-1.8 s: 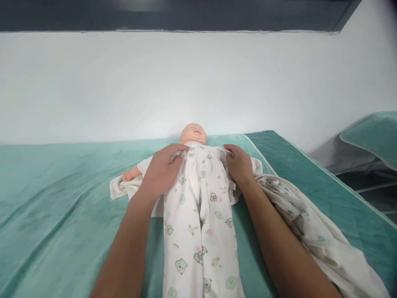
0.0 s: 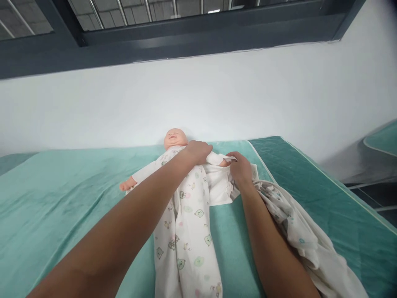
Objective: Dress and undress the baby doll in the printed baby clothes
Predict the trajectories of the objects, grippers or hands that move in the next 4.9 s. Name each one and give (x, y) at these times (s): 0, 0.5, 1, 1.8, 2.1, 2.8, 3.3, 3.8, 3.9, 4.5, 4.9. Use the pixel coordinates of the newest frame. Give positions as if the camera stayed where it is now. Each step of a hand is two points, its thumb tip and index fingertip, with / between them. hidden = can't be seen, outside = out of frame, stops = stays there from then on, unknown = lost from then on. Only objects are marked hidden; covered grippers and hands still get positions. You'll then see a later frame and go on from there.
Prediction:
baby doll: (177, 161) (173, 160) (177, 165) (188, 167) stops
baby pants with green and pink print: (184, 228) (184, 228) (184, 228) (177, 222) (178, 227) (178, 232) (176, 241) (181, 248) (182, 247) (180, 260) (179, 270)
left hand: (203, 159)/(207, 156) (199, 155)/(204, 151) (203, 162)/(206, 157) (170, 169)/(168, 162) (174, 173)/(172, 169) (172, 173)/(176, 169) (169, 176)/(174, 174) (165, 176)/(165, 172) (163, 179)/(163, 175) (153, 204)/(154, 210) (150, 225)/(151, 228)
right hand: (233, 164)/(226, 158) (229, 159)/(229, 153) (241, 160)/(242, 151) (186, 167)/(188, 159) (178, 179)/(184, 162) (171, 185)/(184, 180) (174, 184)/(188, 183) (195, 175)/(215, 184) (197, 180)/(217, 188) (199, 209)/(212, 212) (205, 216)/(206, 215)

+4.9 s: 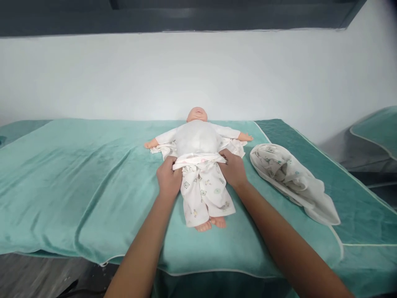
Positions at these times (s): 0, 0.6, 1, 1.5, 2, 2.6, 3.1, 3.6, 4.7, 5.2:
baby pants with green and pink print: (203, 187) (202, 190) (202, 192) (203, 194) (207, 189) (205, 204) (210, 238) (192, 245) hidden (199, 271)
left hand: (177, 164)/(178, 166) (179, 171)/(179, 168) (182, 178)/(178, 183) (208, 234)/(192, 195) (207, 215)/(194, 179) (195, 221)/(189, 193) (174, 247)/(185, 223) outside/(158, 274) unknown
right hand: (220, 162)/(220, 161) (214, 184)/(224, 187) (208, 194)/(215, 186) (210, 187)/(219, 187) (211, 224)/(220, 207) (212, 222)/(229, 219) (224, 255)/(251, 251) (204, 253)/(245, 225) unknown

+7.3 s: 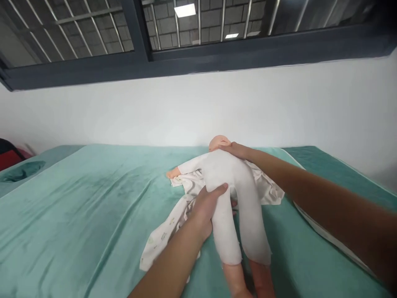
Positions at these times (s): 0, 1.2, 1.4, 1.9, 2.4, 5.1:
baby doll: (227, 178) (144, 169) (148, 167) stops
baby pants with green and pink print: (167, 233) (167, 233) (170, 243) (239, 217) outside hidden
cream baby shirt: (264, 187) (264, 187) (264, 187) (273, 205) outside hidden
left hand: (229, 183)/(227, 182) (135, 173)/(134, 175) (176, 224)/(171, 212) (234, 209)/(234, 203) unknown

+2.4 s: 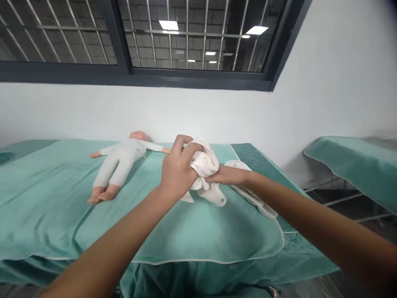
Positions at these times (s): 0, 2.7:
left hand: (196, 159)/(202, 151) (197, 198)/(201, 199)
right hand: (201, 180)/(192, 166) (233, 193)/(232, 189)

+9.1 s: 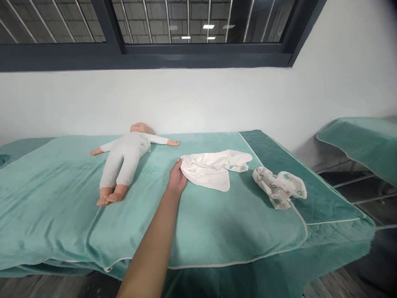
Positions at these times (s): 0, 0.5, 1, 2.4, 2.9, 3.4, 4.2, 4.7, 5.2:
white baby shirt with teal print: (212, 169) (213, 168) (213, 171) (204, 188) (199, 181) (199, 175) (198, 172) stops
baby pants with teal print: (279, 186) (279, 186) hidden (291, 188) stops
left hand: (183, 158)/(187, 157) (183, 158)/(188, 156) (189, 165)/(189, 164) (160, 155)/(156, 152) (191, 178)/(192, 174) (188, 160)/(184, 153) (190, 155)/(184, 150) (190, 161)/(181, 156) (191, 170)/(184, 163)

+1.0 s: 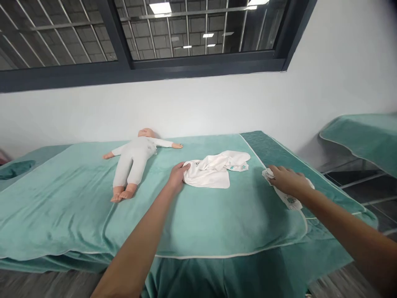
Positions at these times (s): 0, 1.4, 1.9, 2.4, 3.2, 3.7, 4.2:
white baby shirt with teal print: (214, 169) (205, 183) (202, 179) (202, 174) (201, 172) stops
left hand: (192, 164)/(191, 163) (165, 155)/(162, 153) (195, 177)/(195, 173) (191, 161)/(188, 154) (193, 156)/(188, 152) (194, 162)/(185, 157) (194, 170)/(188, 164)

